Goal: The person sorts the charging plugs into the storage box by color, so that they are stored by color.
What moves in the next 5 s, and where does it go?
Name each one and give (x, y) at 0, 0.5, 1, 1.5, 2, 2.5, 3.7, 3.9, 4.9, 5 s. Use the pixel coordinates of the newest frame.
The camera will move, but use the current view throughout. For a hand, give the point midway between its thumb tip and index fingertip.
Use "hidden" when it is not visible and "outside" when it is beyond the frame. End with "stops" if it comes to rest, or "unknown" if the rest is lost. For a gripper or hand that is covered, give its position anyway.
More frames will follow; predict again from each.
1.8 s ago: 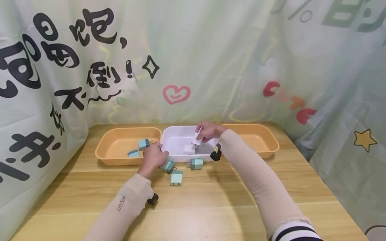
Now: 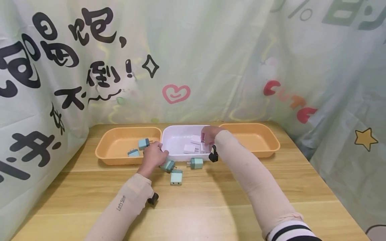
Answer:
left hand: (167, 150) (167, 150) (167, 150) (168, 150) (169, 149) (170, 153) (179, 167) (180, 168) (182, 178) (183, 177)
right hand: (207, 144) (209, 130) (236, 122) (272, 126) (289, 136) (281, 143) stops

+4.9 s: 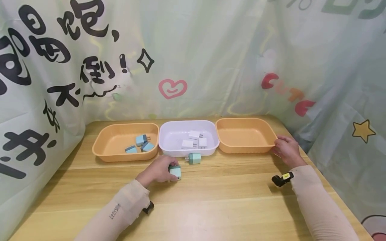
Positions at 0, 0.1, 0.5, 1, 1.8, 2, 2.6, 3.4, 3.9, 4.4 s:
mint green charging plug: (175, 172) (175, 172) (180, 162) (185, 156) (205, 145) (210, 140) (228, 132) (234, 137) (233, 138) (231, 139)
left hand: (181, 174) (181, 173) (183, 160) (188, 151) (208, 139) (214, 136) (230, 130) (241, 130) (233, 130) (229, 126)

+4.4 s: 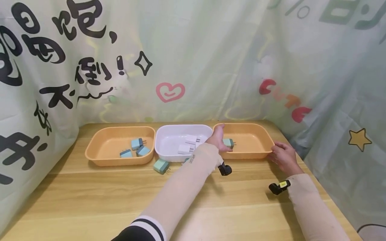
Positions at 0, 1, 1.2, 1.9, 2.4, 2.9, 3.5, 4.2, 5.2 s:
mint green charging plug: (161, 166) hidden hidden (165, 166) (162, 170) (165, 168) (176, 161) (182, 153) (203, 143)
left hand: (227, 131) (212, 142) (200, 147) (169, 170) (167, 173) (172, 171) (178, 157) (189, 150) (206, 140)

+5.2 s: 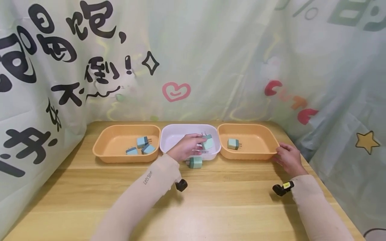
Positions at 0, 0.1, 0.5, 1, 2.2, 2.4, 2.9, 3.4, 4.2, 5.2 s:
mint green charging plug: (208, 142) (211, 141) (216, 140) (225, 139) (240, 144) (241, 147) (237, 144) (233, 141) stops
left hand: (211, 140) (213, 140) (219, 139) (229, 138) (241, 142) (241, 147) (241, 144) (237, 133) (219, 141) (194, 165)

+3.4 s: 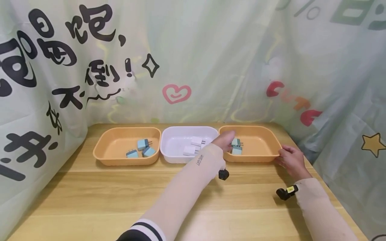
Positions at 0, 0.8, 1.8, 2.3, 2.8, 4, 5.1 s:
mint green charging plug: (195, 165) (195, 165) (196, 165) (197, 168) (197, 166) (200, 166) (210, 158)
left hand: (238, 135) (220, 143) (195, 167) (193, 173) (198, 173) (201, 168) (211, 160)

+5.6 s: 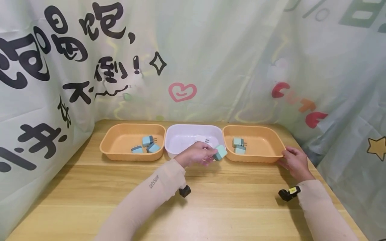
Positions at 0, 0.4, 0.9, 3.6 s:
mint green charging plug: (220, 153) (226, 150) (233, 143) (236, 143)
left hand: (220, 154) (228, 151) (234, 145) (236, 128)

